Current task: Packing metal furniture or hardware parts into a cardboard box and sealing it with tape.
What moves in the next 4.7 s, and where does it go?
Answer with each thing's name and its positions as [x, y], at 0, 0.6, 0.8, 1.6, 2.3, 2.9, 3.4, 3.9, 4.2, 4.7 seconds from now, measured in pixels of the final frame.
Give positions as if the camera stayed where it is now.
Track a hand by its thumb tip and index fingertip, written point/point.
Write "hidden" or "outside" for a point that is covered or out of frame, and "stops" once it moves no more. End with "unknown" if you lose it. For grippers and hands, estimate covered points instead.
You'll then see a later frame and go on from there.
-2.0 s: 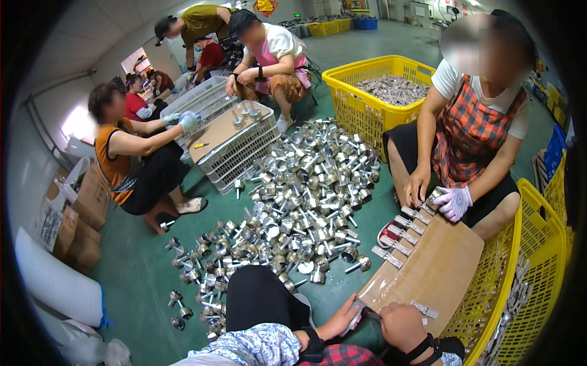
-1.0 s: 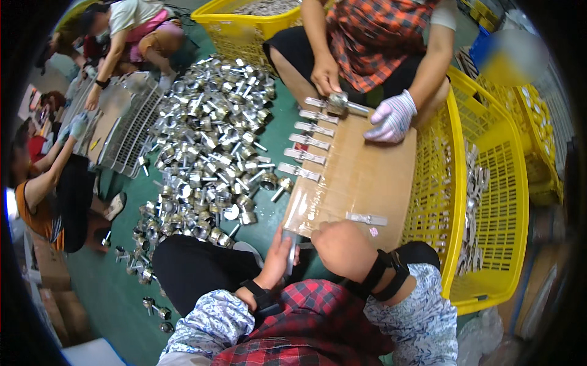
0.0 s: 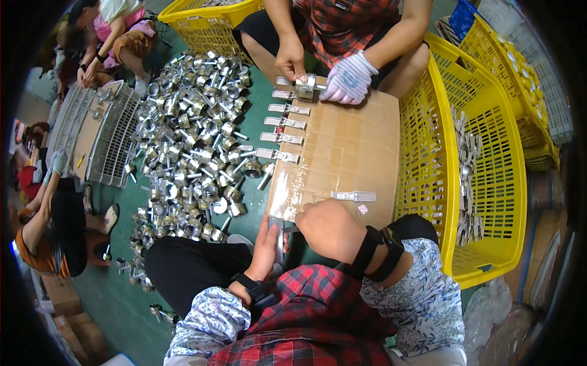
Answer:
roll of clear tape: [279, 241] [279, 239] [279, 239] [277, 254] [273, 263] [272, 272] [267, 281] [267, 279] [271, 274] [270, 272]
left hand: [276, 224]/[272, 211] [276, 224]/[272, 211] [276, 224]/[275, 211] [272, 239]/[276, 230] [270, 247]/[275, 238] [267, 262]/[265, 243] [262, 274]/[261, 254] [265, 274]/[262, 253] [268, 274]/[266, 253] [265, 271]/[263, 245]
right hand: [307, 228]/[311, 226] [309, 228]/[309, 224] [309, 228]/[309, 224] [314, 228]/[317, 225] [319, 238]/[321, 235] stops

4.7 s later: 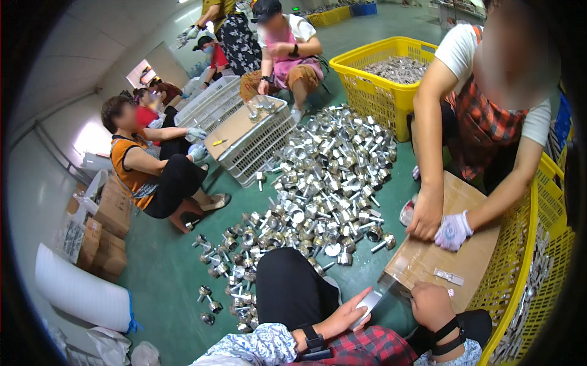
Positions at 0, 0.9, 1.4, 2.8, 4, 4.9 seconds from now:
roll of clear tape: [366, 308] [367, 303] [372, 294] [358, 308] [363, 314] [372, 306]
left hand: [366, 305]/[371, 287] [369, 306]/[366, 281] [377, 295]/[375, 279] [376, 301]/[375, 302] [380, 304]/[380, 306] [374, 310]/[375, 285]

